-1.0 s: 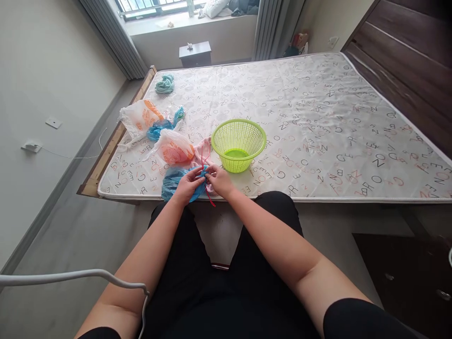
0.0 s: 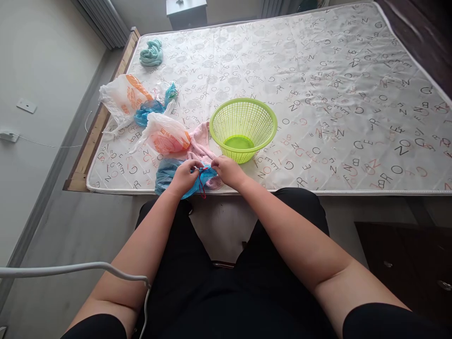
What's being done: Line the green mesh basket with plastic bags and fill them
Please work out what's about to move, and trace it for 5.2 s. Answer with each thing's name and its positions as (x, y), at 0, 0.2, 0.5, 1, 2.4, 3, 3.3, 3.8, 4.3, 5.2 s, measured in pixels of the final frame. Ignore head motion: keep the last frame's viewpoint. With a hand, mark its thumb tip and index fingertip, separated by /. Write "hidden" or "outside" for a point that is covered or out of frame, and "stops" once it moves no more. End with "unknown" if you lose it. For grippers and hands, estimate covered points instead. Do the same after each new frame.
left hand: (200, 169)/(203, 168) (200, 171)/(203, 168) (197, 171)/(200, 169) (208, 171)/(205, 170) (209, 173)/(205, 172) stops
right hand: (214, 167)/(211, 170) (209, 169)/(206, 167) (213, 168)/(212, 169) (212, 166)/(211, 167) (204, 174)/(205, 171) (212, 163)/(213, 169) (209, 169)/(205, 164) (214, 165)/(212, 163) (218, 164)/(214, 162) unknown

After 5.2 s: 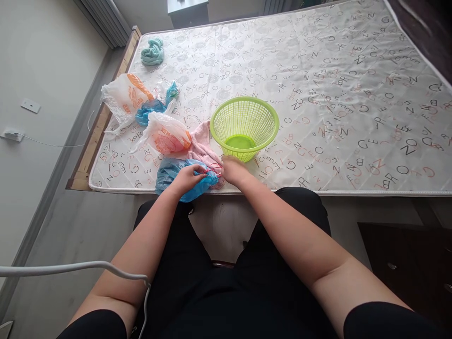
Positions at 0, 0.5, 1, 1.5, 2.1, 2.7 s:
left hand: (208, 175)/(206, 174) (200, 165)/(199, 166) (207, 173)/(207, 170) (198, 164)/(196, 161) (201, 172)/(202, 169) (189, 167)/(189, 164)

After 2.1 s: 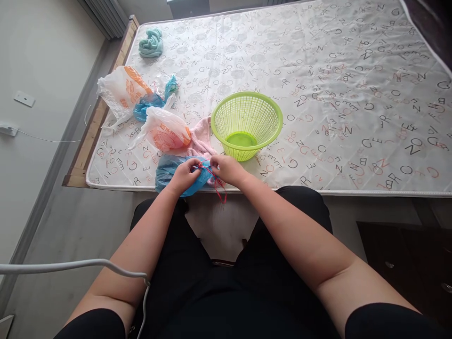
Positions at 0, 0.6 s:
left hand: (201, 170)/(202, 167) (188, 165)/(189, 162)
right hand: (213, 167)/(211, 168) (220, 170)/(219, 175)

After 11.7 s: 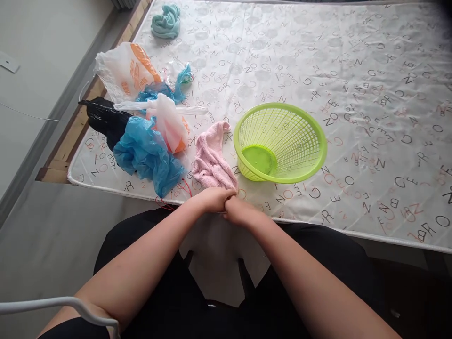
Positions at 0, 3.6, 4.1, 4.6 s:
left hand: (226, 211)/(237, 202) (225, 219)/(233, 204) (174, 135)/(164, 121) (186, 142)/(180, 136)

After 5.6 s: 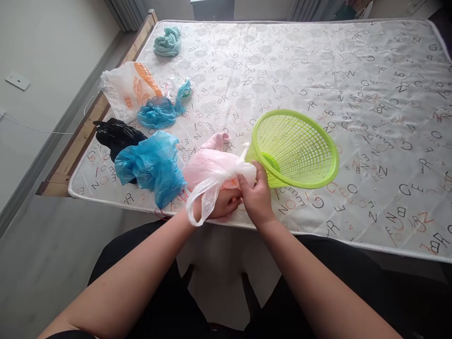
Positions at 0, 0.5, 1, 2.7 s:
white plastic bag with orange print: (215, 174) (216, 182) (202, 181) (205, 184)
left hand: (240, 202)/(241, 207) (224, 187)/(226, 175) (174, 138)/(173, 154) (184, 146)/(189, 152)
right hand: (240, 174)/(251, 161) (234, 182)/(231, 181) (237, 190)/(231, 186) (220, 195)/(218, 186)

